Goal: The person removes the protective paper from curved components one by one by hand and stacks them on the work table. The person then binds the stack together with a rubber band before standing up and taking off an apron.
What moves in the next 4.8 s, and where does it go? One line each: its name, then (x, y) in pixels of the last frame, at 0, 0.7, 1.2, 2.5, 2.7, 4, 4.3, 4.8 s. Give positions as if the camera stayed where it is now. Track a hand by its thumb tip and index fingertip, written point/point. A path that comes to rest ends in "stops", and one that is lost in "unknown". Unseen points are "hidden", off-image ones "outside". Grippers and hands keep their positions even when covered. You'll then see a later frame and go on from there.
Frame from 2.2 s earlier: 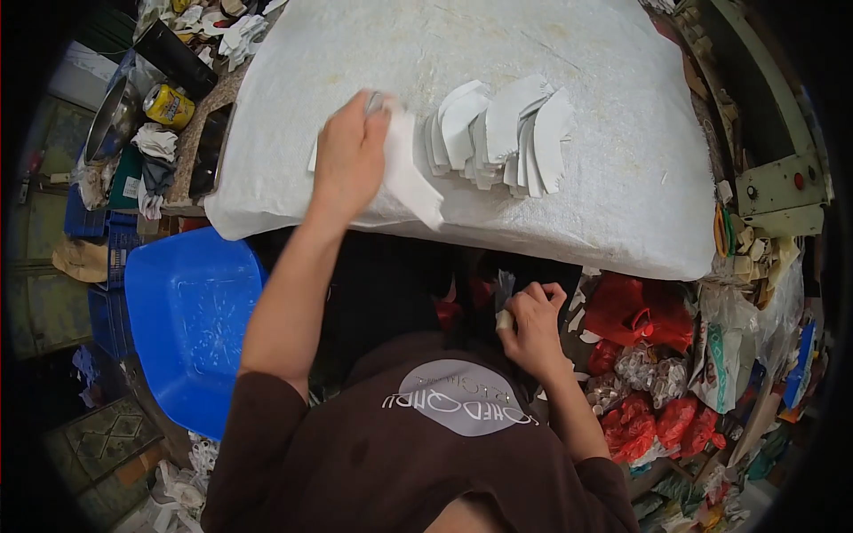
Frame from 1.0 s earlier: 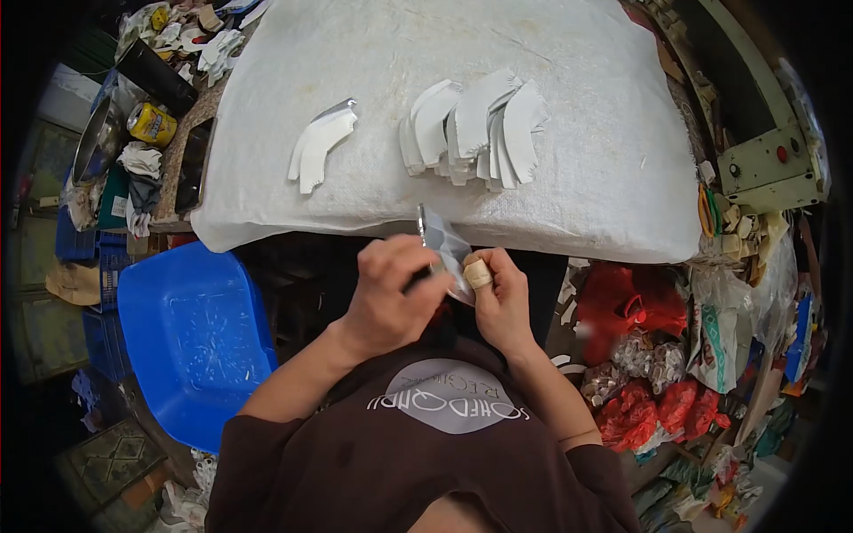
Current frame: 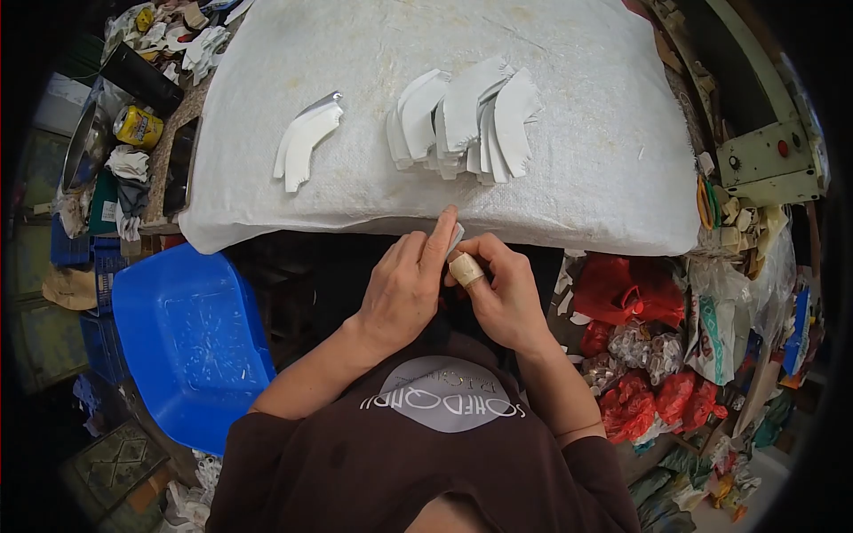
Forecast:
white curved piece: (453, 240) (450, 247) (423, 255) (415, 108) stops
white curved piece: (304, 144) (304, 144) (304, 144) (317, 134) (332, 150) (438, 242) (430, 235) (445, 246)
left hand: (439, 262)/(451, 207) (438, 263)/(456, 234) (415, 228)/(438, 226) (316, 150)/(303, 129) (332, 164)/(321, 151) (435, 248)/(448, 230) (422, 239)/(440, 213) (449, 255)/(458, 228)
right hand: (455, 262)/(453, 259) (454, 270)/(451, 263) (438, 303)/(435, 290) (470, 285)/(461, 259) (466, 278)/(461, 255) (445, 276)/(448, 261) (447, 269)/(445, 254) (457, 267)/(456, 259)

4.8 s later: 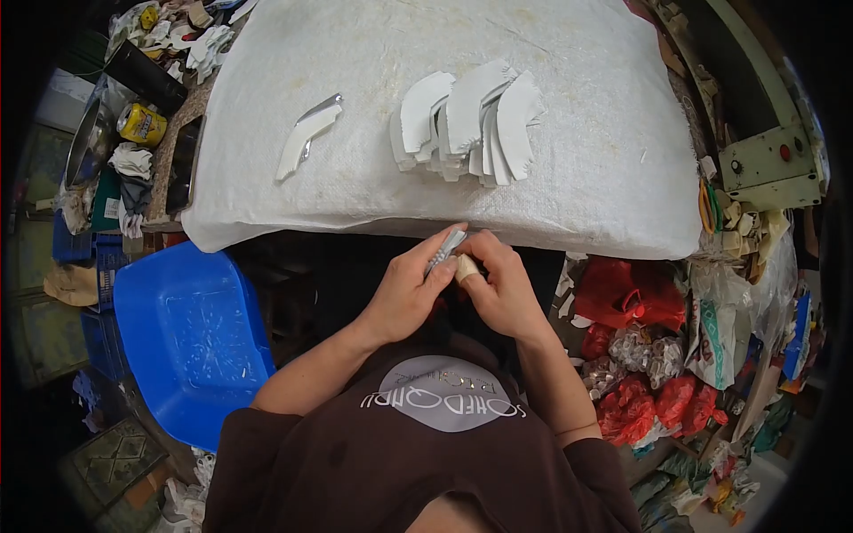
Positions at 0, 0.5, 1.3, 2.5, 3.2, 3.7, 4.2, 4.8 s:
white curved piece: (446, 248) (421, 253) (431, 283) (420, 116) stops
white curved piece: hidden hidden (418, 309) (376, 160) (440, 262) (445, 267) (421, 243) (467, 246)
left hand: (451, 257)/(460, 230) (417, 236)/(433, 214) (420, 247)/(431, 236) (382, 95)/(412, 100) (429, 297)/(435, 292) (439, 309)/(452, 303) (421, 256)/(420, 243) (447, 267)/(464, 220)
right hand: (458, 269)/(457, 260) (457, 275)/(455, 269) (448, 285)/(456, 277) (493, 280)/(498, 250) (461, 271)/(449, 286) (458, 288)/(456, 295) (481, 289)/(482, 263) (469, 265)/(467, 267)

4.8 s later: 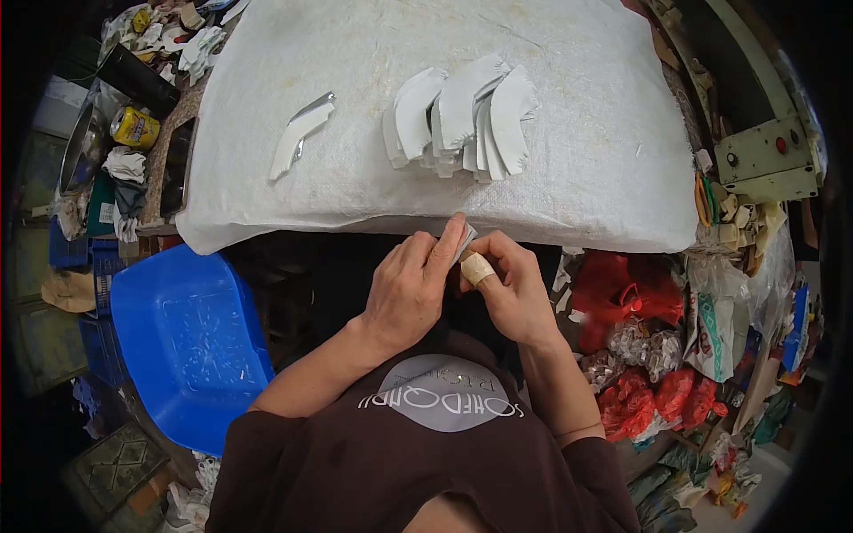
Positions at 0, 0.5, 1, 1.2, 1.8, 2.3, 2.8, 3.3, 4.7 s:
white curved piece: (462, 243) (455, 249) (426, 238) (363, 133) (414, 108) stops
white curved piece: (293, 136) (293, 136) (293, 136) (293, 136) (306, 124) (368, 196) (457, 243) stops
left hand: (443, 263)/(459, 216) (444, 258)/(458, 238) (411, 213)/(417, 228) (346, 96)/(353, 105) (294, 142)/(290, 126) (362, 217)/(369, 196) (439, 268)/(452, 218) (448, 260)/(462, 236) (456, 262)/(469, 237)
right hand: (464, 261)/(463, 263) (458, 279)/(459, 272) (437, 311)/(437, 293) (452, 323)/(453, 308) (489, 282)/(486, 255) (452, 272)/(446, 249) (457, 269)/(455, 266) stops

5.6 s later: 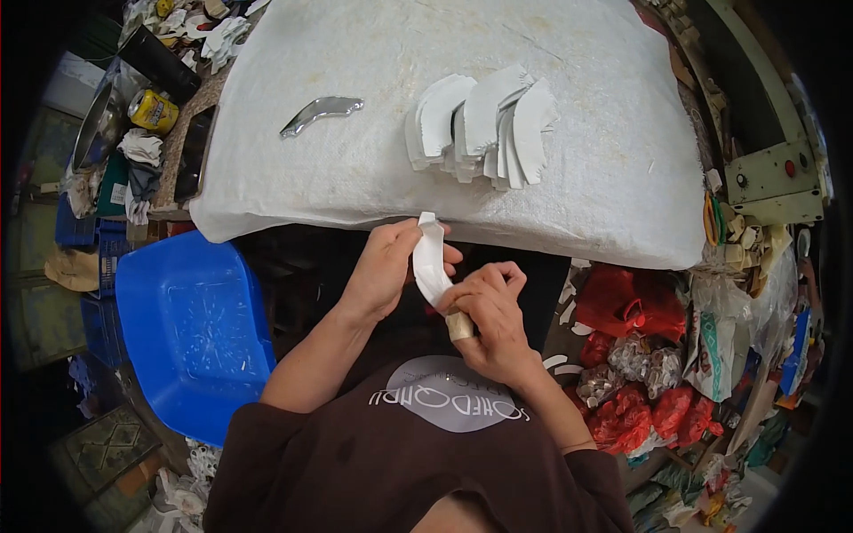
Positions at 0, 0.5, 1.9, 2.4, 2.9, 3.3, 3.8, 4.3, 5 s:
white curved piece: (429, 261) (423, 255) (439, 108) stops
silver curved piece with marked back: (319, 109) (319, 109) (319, 109) (319, 109) (319, 109) (337, 118) (405, 221) (422, 246) (464, 249)
left hand: (421, 226)/(446, 234) (413, 219)/(449, 209) (318, 93)/(328, 70) (406, 125)/(437, 108) (411, 125)/(438, 107) (304, 127)/(320, 101) (396, 224)/(390, 234) (407, 243)/(425, 202) (451, 273)/(456, 223)
right hand: (456, 325)/(457, 310) (447, 280)/(436, 253) (514, 283)/(507, 260) (447, 144)/(436, 128) (490, 134)/(471, 117) (522, 294)/(499, 251) (442, 257)/(450, 218) (453, 273)/(466, 256) (464, 274)/(462, 269)

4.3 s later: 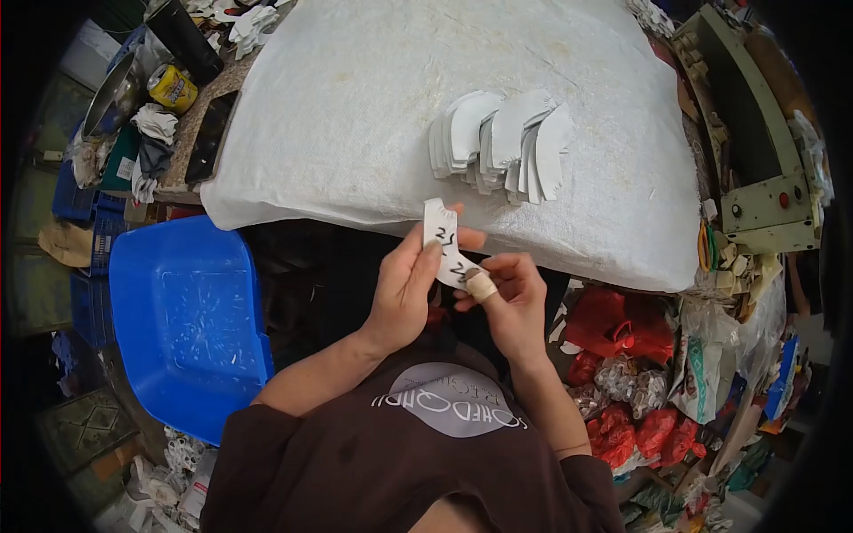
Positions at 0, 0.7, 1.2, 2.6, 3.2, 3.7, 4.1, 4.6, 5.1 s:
silver curved piece with marked back: (445, 249) (482, 253) (478, 264) hidden hidden hidden hidden hidden hidden
rubber band: hidden hidden hidden hidden (700, 142) (703, 124) (695, 58) (548, 71) (515, 105)
left hand: (436, 244)/(453, 208) (470, 278)/(481, 230) (474, 291)/(490, 254) (477, 99)/(482, 85) (409, 108)/(407, 102) (405, 64)/(396, 64) (701, 72)/(686, 39) (489, 44)/(495, 38) (455, 87)/(449, 88)
right hand: (471, 278)/(484, 263) (483, 279)/(481, 275) (481, 292)/(479, 283) (579, 310)/(588, 285) (703, 153)/(704, 145) (704, 135)/(705, 131) (711, 76)/(705, 71) (592, 104)/(595, 108) (559, 102)/(561, 128)

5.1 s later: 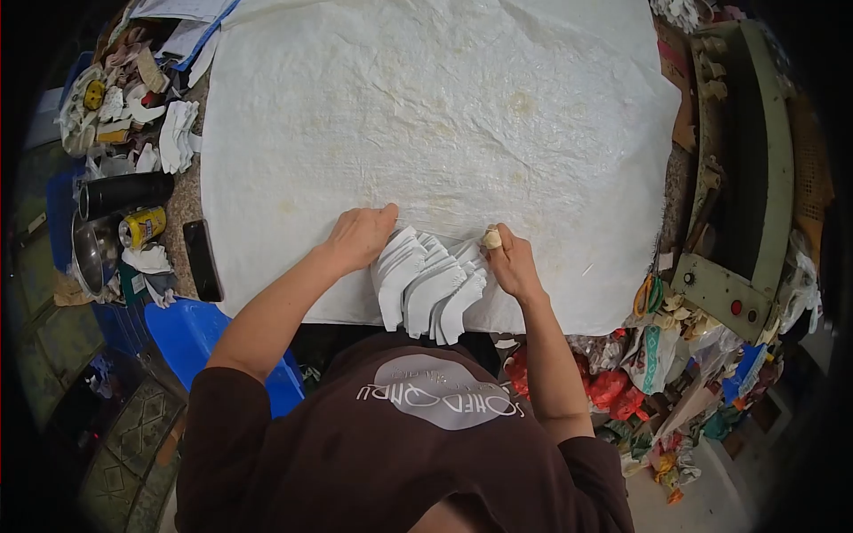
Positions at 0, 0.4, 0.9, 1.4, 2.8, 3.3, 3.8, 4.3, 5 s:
rubber band: (443, 237) (442, 238) (445, 232) (446, 243) (441, 259) (438, 264) (433, 273) (416, 262) (425, 257)
left hand: (386, 224)/(381, 222) (388, 228)/(385, 226) (395, 221)/(400, 213) (386, 240)/(398, 229) (388, 240)/(391, 234) (381, 245)/(386, 242) (388, 244)/(388, 253) (391, 224)/(404, 241) (424, 236)/(425, 245)
right hand: (487, 231)/(490, 244) (485, 244)/(489, 257) (492, 238)/(491, 251) (490, 247)/(489, 254) (503, 256)/(501, 262) (492, 274)/(489, 280) (493, 280)/(485, 285) (494, 285)/(484, 283) (464, 227)/(442, 210)

